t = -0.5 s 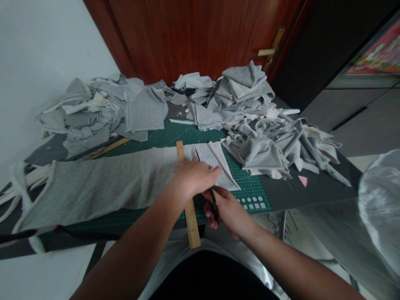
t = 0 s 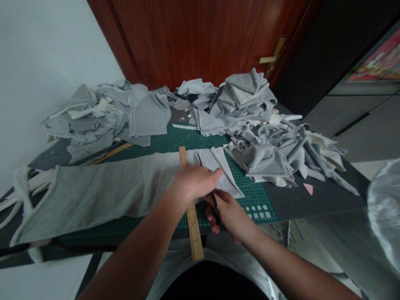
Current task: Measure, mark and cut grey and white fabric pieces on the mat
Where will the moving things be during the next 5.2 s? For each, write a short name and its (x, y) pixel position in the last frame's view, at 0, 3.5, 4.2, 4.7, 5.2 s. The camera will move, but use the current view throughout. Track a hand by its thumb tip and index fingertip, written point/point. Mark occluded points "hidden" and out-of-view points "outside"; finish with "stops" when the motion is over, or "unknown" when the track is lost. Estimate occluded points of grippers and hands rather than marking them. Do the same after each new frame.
wooden ruler: (191, 207) (215, 202) (172, 170) (177, 155) (176, 159)
black scissors: (213, 200) (277, 206) (320, 176) (318, 189) (318, 189)
long light grey fabric piece: (112, 192) (122, 192) (122, 192) (122, 192) (132, 198)
small light grey fabric offcut: (224, 172) (224, 172) (224, 172) (245, 176) (276, 144)
left hand: (221, 171)/(212, 185) (215, 188)/(227, 181) (171, 158)/(182, 154) (171, 157)/(179, 147) (142, 176)/(142, 168)
right hand: (203, 191)/(203, 199) (275, 213)/(274, 211) (316, 184)/(319, 186) (250, 197)/(246, 184) (285, 131)/(298, 120)

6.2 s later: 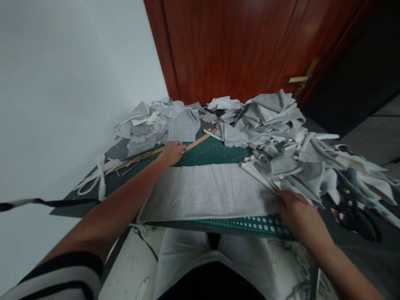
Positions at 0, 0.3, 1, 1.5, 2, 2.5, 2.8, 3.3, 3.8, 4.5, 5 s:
long light grey fabric piece: (212, 192) (212, 192) (211, 194) (223, 211) hidden (201, 218) (211, 135) (212, 148) (207, 153) (205, 153) (213, 194)
left hand: (180, 154)/(187, 152) (168, 172)/(179, 173) (148, 189)/(160, 188) (174, 169)/(174, 167) unknown
right hand: (282, 201)/(271, 194) (220, 231)/(211, 212) (156, 232)/(157, 224) (169, 198)/(160, 165) unknown

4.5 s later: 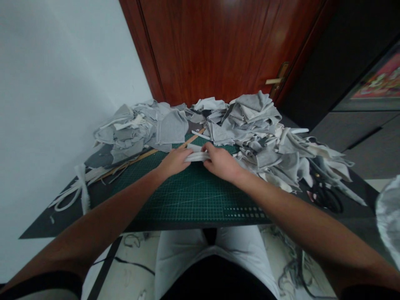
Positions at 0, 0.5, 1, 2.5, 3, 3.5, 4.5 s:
long light grey fabric piece: (196, 153) (206, 185) (212, 176) hidden hidden (241, 109) (250, 108)
left hand: (189, 162)/(193, 158) (192, 148)/(190, 136) (200, 198)/(206, 182) (138, 133)/(134, 126) (135, 133)/(133, 127) (119, 126)/(118, 125) unknown
right hand: (209, 160)/(204, 153) (248, 146)/(241, 134) (206, 220)/(205, 192) unknown

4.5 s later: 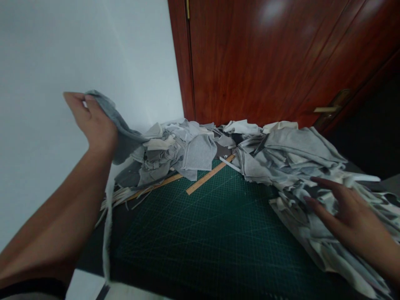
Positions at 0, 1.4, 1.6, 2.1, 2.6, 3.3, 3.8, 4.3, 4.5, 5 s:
right hand: (307, 199)/(309, 183) (303, 294)/(303, 264) outside/(326, 288) outside outside unknown

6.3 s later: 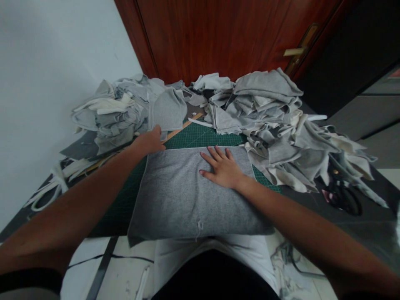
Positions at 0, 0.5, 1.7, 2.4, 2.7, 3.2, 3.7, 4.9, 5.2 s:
wooden ruler: (178, 130) (155, 120) (187, 120) (261, 144) (211, 178) (207, 182) (207, 182) (218, 179) (217, 176)
wide darker grey fabric piece: (197, 193) (197, 192) (190, 180) (190, 185) stops
left hand: (164, 149)/(160, 135) (144, 141)/(135, 142) (160, 153)/(161, 149) (204, 165)/(202, 167) (194, 143)/(200, 133) (210, 163)/(218, 156) (210, 158)/(214, 150) (214, 174)/(218, 160) (214, 177)/(218, 160)
right hand: (200, 173)/(201, 153) (217, 193)/(218, 170) (222, 157)/(225, 142) (233, 167)/(225, 159) (213, 174)/(201, 163) (215, 190)/(204, 175) (218, 232)/(209, 200) (223, 234)/(216, 205) (301, 196)/(301, 184)

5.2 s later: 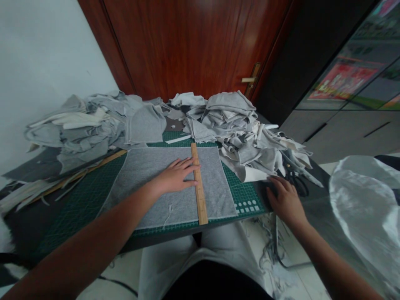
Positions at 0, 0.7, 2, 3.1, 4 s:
black scissors: (296, 180) (297, 179) (303, 182) (312, 167) hidden
right hand: (268, 188)/(267, 178) (285, 185)/(284, 178) (296, 188)/(292, 185) (314, 175)/(317, 167) (286, 197)/(281, 190)

